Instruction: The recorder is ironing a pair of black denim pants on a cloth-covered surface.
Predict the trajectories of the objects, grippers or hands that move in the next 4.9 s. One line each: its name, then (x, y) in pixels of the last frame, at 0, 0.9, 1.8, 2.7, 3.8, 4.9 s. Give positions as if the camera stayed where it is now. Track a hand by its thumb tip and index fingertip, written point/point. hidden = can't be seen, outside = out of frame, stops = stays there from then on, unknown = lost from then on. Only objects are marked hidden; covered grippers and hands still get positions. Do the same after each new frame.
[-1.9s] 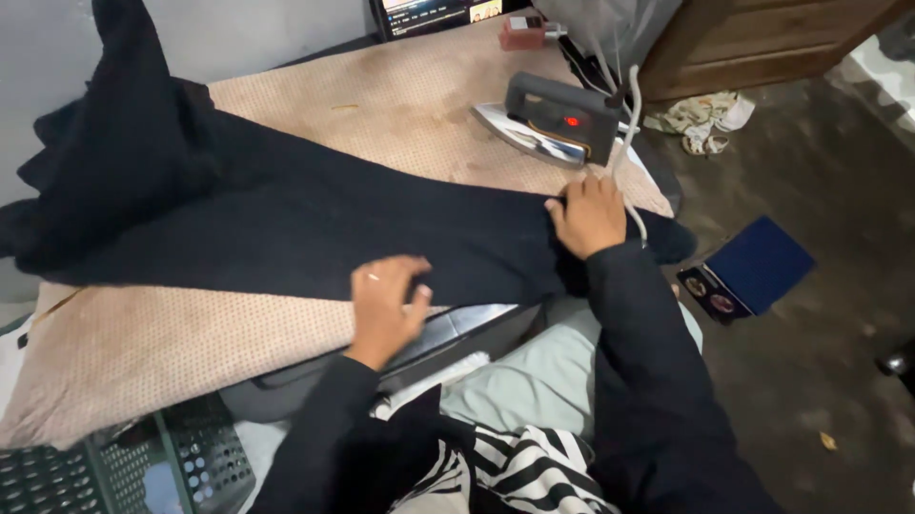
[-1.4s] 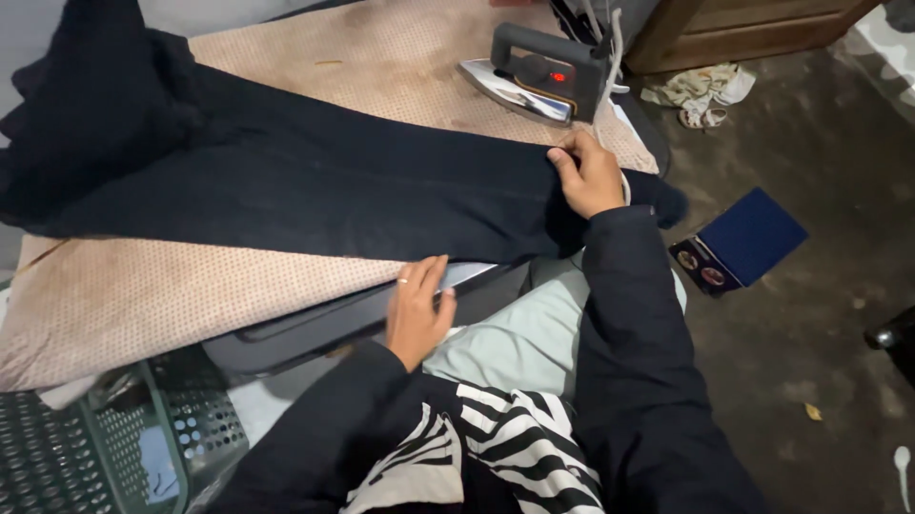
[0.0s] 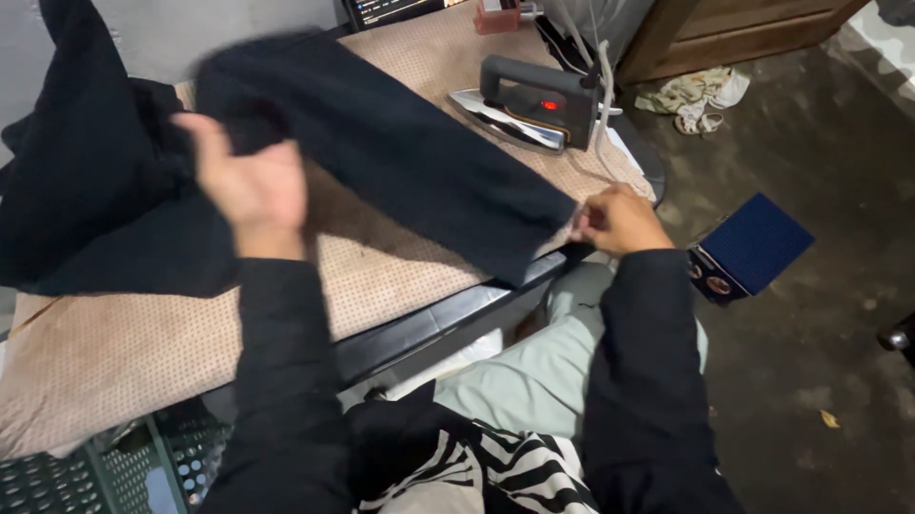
black denim pants: (265, 100) (222, 171) (207, 214) (206, 209) (221, 207) (223, 207)
gray electric clothes iron: (532, 109) (532, 109) (509, 114) (423, 201) (484, 205) (469, 215)
left hand: (190, 120)/(236, 83) (54, 162)/(94, 111) (197, 261)/(187, 238) (156, 262)/(191, 230) (170, 257)/(197, 228) (200, 253)/(189, 229)
right hand: (576, 233)/(588, 216) (462, 185)/(482, 169) (492, 105)/(521, 72) (394, 204)/(430, 177) (457, 222)/(489, 189) (441, 234)/(476, 200)

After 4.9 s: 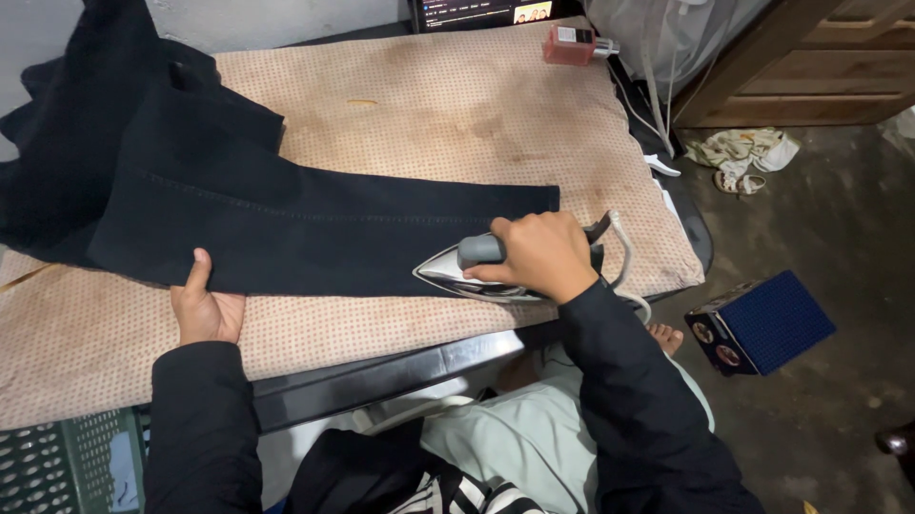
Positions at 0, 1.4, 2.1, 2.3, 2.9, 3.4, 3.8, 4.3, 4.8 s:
gray electric clothes iron: (503, 266) (504, 266) (502, 265) (503, 265) (502, 267) (502, 267) (449, 262) (364, 277) (447, 277)
left hand: (203, 251)/(195, 220) (204, 251)/(198, 221) (204, 250)/(201, 221) (203, 249)/(200, 220) (205, 251)/(202, 220) (202, 250)/(202, 221) (164, 252)/(199, 218) stops
right hand: (467, 278)/(512, 246) (467, 273)/(509, 246) (498, 282)/(506, 243) (499, 281)/(505, 243) (513, 277)/(506, 244) (477, 286)/(502, 246) (413, 272)/(454, 243) (318, 296)/(360, 263) (403, 291)/(445, 259)

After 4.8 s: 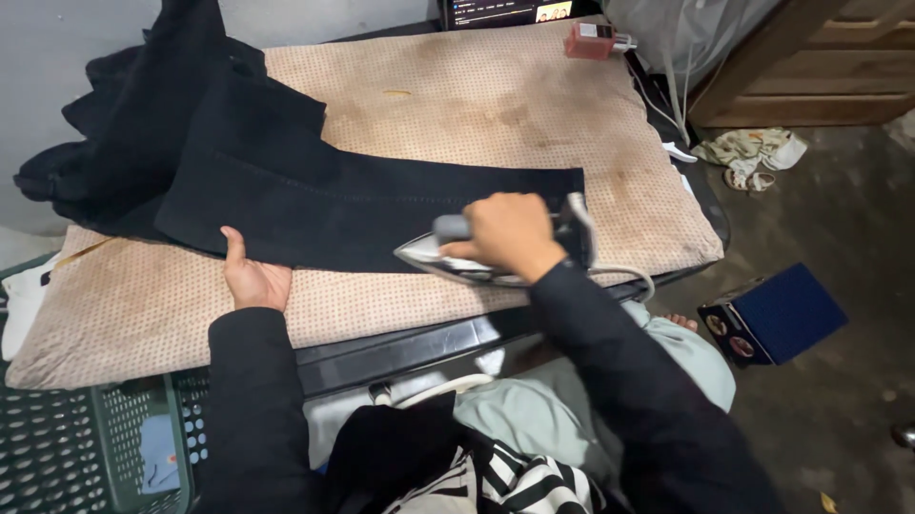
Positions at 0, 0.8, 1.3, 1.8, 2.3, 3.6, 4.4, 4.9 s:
gray electric clothes iron: (479, 248) (478, 216) (396, 197) (400, 229) (397, 212) (523, 191) (561, 195) (556, 212)
right hand: (440, 258)/(478, 231) (445, 226)/(485, 202) (363, 211)/(400, 187) (370, 252)/(408, 222) (364, 225)/(412, 199) (486, 177)/(531, 167) (527, 182)/(575, 170) (523, 211)/(569, 192)

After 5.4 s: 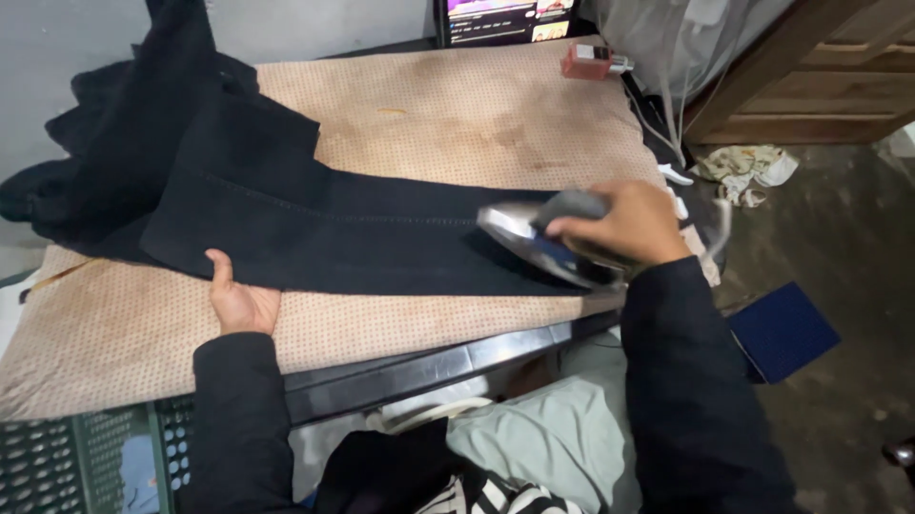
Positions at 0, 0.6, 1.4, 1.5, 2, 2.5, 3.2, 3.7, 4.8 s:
black denim pants: (265, 197) (277, 196) (275, 193) (276, 193) (273, 191) (275, 194) (321, 224) (349, 241) (347, 242)
gray electric clothes iron: (565, 240) (647, 142) (646, 124) (644, 99) (619, 118) (648, 162) stops
left hand: (207, 246)/(240, 215) (218, 240)/(243, 210) (219, 237)/(244, 208) (219, 236)/(244, 208) (220, 236)/(247, 209) (215, 238)/(247, 208) (178, 261)/(204, 257) (120, 167)/(37, 165) (143, 203)/(177, 177)
right hand: (555, 241)/(590, 217) (623, 157)/(644, 173) (628, 166)/(634, 145) (618, 158)/(633, 132) (588, 180)/(577, 152) (559, 220)/(583, 214) (728, 263)/(711, 245) (803, 288)/(765, 269) (784, 271)/(745, 254)

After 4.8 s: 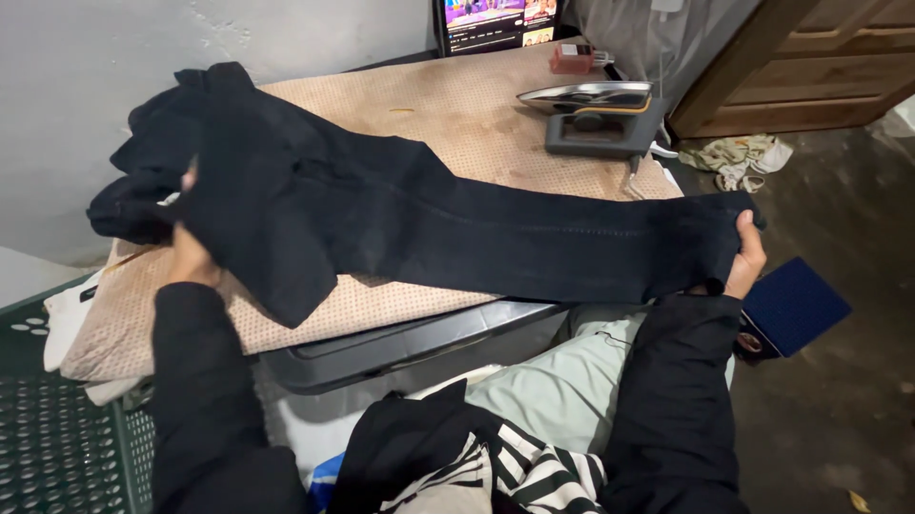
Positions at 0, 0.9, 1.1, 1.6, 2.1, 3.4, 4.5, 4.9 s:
black denim pants: (365, 207) (377, 204) (380, 200) (381, 194) (404, 183) (380, 210) (365, 198) (361, 196)
left hand: (196, 183)/(221, 166) (247, 161)/(178, 152) (243, 146)/(172, 130) (562, 188)/(596, 131) (653, 289)/(693, 273) (235, 211)/(186, 232) (137, 190)/(124, 210) (269, 191)/(286, 180)
right hand: (751, 211)/(716, 200) (768, 217)/(731, 208) (770, 214)/(737, 204) (777, 227)/(745, 210) (794, 277)/(768, 253) (776, 279)/(776, 258) (780, 288)/(781, 273) (768, 290)/(777, 251)

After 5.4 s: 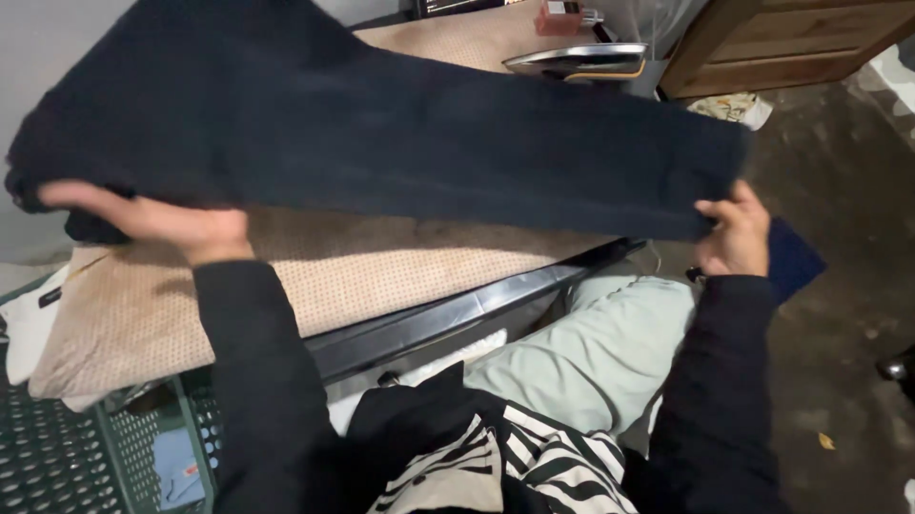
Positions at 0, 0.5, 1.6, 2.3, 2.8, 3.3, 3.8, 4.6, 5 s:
black denim pants: (329, 128) (323, 122) (302, 171) (300, 164) (298, 164) (296, 168) (304, 170) (304, 175) (301, 164)
gray electric clothes iron: (593, 64) (593, 64) (594, 52) (533, 169) (537, 149) (579, 184) (558, 193) (469, 196) (434, 186)
left hand: (87, 185)/(119, 101) (124, 147)/(144, 81) (273, 200)/(248, 187) (258, 188)/(248, 173) (254, 196)/(250, 181) (253, 202)/(249, 186) (255, 201)/(248, 186) (257, 203)/(253, 187) (257, 196)/(257, 181)
right hand: (707, 208)/(718, 179) (616, 195)/(617, 164) (593, 105)/(589, 77) (497, 181)/(531, 155) (505, 165)/(537, 140) (550, 199)/(583, 170) (532, 226)/(562, 200) (442, 220)/(477, 196) (406, 202)/(435, 182)

